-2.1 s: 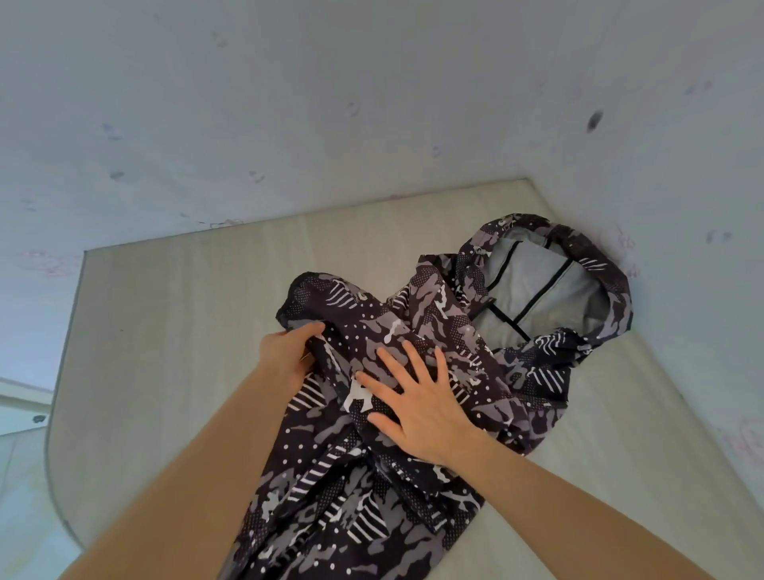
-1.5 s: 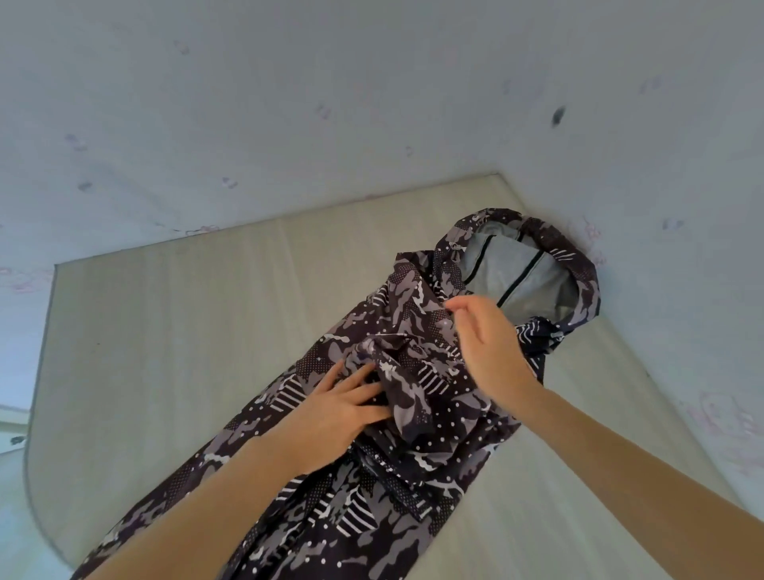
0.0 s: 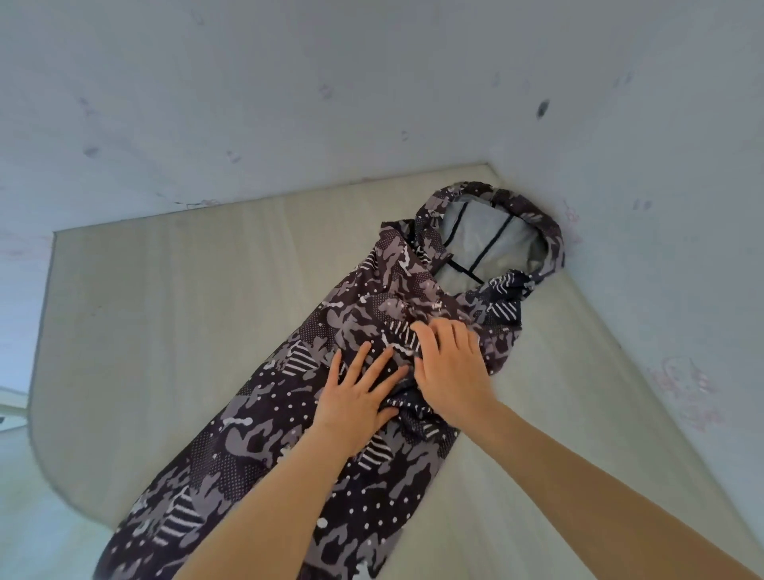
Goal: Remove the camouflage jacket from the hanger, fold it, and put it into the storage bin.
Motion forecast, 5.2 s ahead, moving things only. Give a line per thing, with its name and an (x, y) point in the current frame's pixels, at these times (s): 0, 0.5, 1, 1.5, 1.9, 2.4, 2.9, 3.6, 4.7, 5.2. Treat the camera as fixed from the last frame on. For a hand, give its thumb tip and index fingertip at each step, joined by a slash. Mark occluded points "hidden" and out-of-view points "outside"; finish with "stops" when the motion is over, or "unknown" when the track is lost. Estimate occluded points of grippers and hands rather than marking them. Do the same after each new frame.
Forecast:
camouflage hooded jacket: (358, 377) (348, 429) (325, 448) (317, 462) (296, 500) (247, 566) (349, 427) (379, 386) (309, 460) (319, 450)
left hand: (400, 403)/(404, 359) (299, 497)/(305, 435) (151, 522)/(148, 505) (154, 555)/(132, 538) outside outside (217, 390)/(213, 412) (273, 410)/(288, 401) (164, 476)/(191, 429) (152, 502)/(217, 473)
right hand: (419, 359)/(420, 328) (448, 528)/(449, 486) outside outside outside outside (432, 559)/(416, 528) (442, 477)/(448, 456) outside/(394, 565) outside/(361, 570)

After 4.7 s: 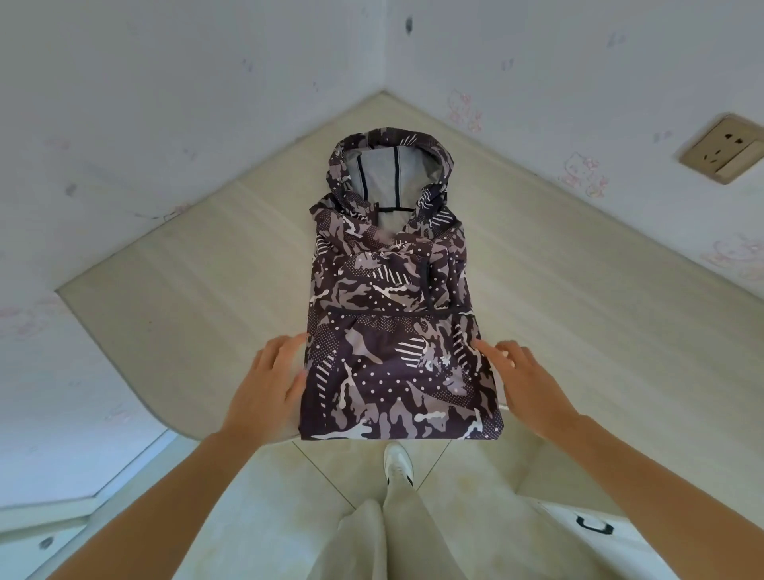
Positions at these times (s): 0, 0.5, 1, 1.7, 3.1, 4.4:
camouflage hooded jacket: (394, 311) (392, 314) (399, 305) (406, 293) (408, 288) (406, 252)
left hand: (304, 373)/(305, 334) (295, 416)/(330, 371) (315, 366)/(332, 351) (343, 273)/(336, 269) (379, 208)/(365, 172) (393, 125)/(399, 121)
right hand: (505, 388)/(478, 340) (477, 418)/(460, 358) (490, 355)/(483, 324) (480, 272)/(479, 274) (429, 177)/(430, 175) (432, 206)/(456, 142)

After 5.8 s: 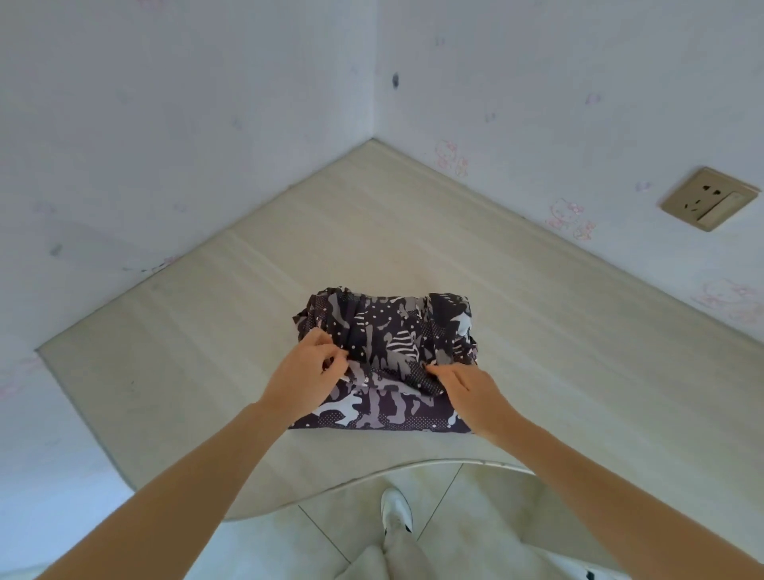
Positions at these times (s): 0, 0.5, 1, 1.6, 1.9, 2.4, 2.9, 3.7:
camouflage hooded jacket: (384, 361) (387, 373) (384, 381) (441, 464) (566, 561) outside outside outside
left hand: (343, 351)/(344, 358) (347, 379)/(288, 355) (353, 388)/(311, 385) (391, 473)/(373, 439) (510, 557)/(486, 500) outside outside outside
right hand: (440, 363)/(423, 368) (431, 383)/(488, 385) (426, 401)/(443, 405) (497, 501)/(513, 492) outside outside outside outside

